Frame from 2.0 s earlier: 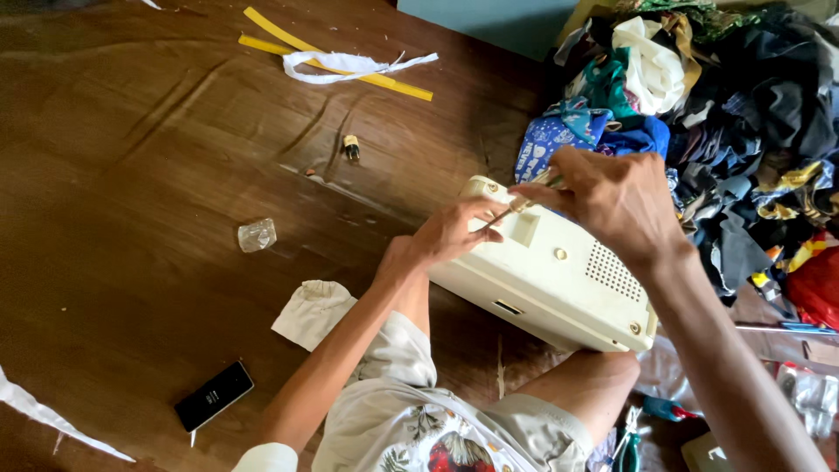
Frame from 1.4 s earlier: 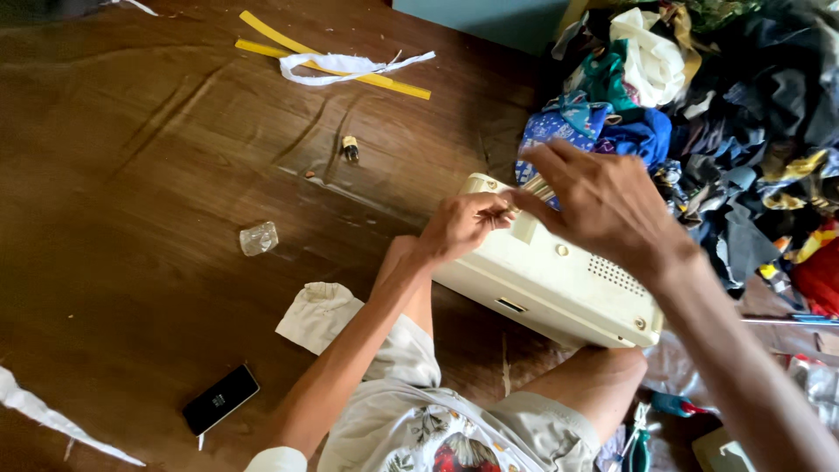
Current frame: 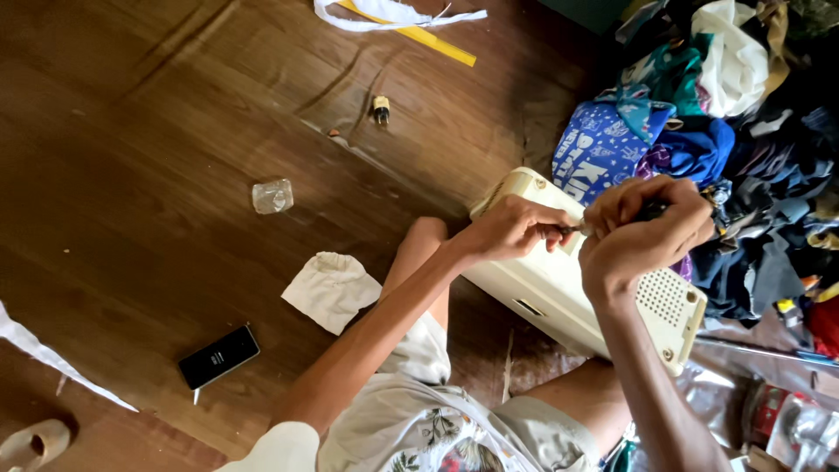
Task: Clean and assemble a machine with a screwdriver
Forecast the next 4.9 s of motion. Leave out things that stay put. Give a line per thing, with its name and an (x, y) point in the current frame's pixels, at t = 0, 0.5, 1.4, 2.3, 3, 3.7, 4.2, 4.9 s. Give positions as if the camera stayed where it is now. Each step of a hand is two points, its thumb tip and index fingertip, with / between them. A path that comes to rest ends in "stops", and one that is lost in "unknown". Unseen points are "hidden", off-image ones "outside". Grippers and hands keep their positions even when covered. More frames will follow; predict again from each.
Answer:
long screwdriver with green handle: (603, 222) (656, 146) (641, 137) (634, 120) (625, 149) (647, 137) (642, 150) (642, 136)
left hand: (544, 224)/(573, 237) (562, 184)/(566, 178) (549, 177)/(555, 175) (544, 171)/(556, 174) (586, 189)/(591, 162) (600, 170)/(614, 157) (608, 177)/(614, 161) (613, 169)/(606, 166)
right hand: (668, 185)/(630, 222) (781, 69)/(730, 120) (748, 56)/(704, 106) (704, 61)/(686, 49) (645, 80)/(712, 98) (668, 91)/(696, 95) (659, 104)/(696, 117) (664, 90)/(687, 105)

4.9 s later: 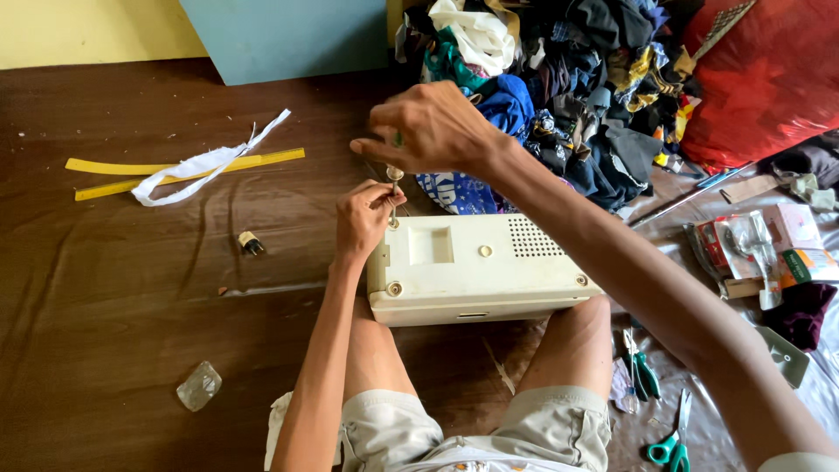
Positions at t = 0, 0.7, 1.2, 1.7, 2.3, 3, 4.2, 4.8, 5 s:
long screwdriver with green handle: (395, 173) (393, 168) (393, 168) (407, 170) (391, 162) (500, 168) (661, 427) stops
left hand: (409, 198)/(404, 199) (384, 193)/(397, 196) (381, 194)/(394, 194) (402, 195)/(406, 199) (394, 195)/(401, 206) (473, 191)/(484, 194) (698, 390)/(710, 377) (790, 365)/(788, 337) (687, 321)/(692, 304)
right hand: (359, 151)/(390, 145) (353, 120)/(348, 150) (381, 111)/(379, 152) (414, 107)/(385, 150) (383, 121)/(374, 153) (509, 140)/(508, 142) (667, 435)/(679, 437) (737, 339)/(747, 318) (735, 330)/(713, 305)

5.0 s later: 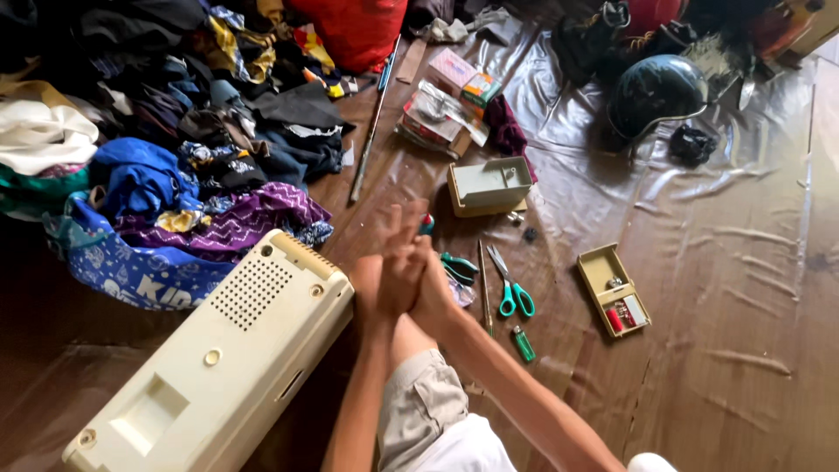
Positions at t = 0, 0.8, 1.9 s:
cream plastic sewing machine: (220, 359) (220, 359) (236, 368)
left hand: (394, 262)/(387, 246) (187, 376)/(207, 291) (58, 471)/outside
right hand: (413, 250)/(395, 236) (237, 397)/(203, 345) (246, 285)/(275, 264)

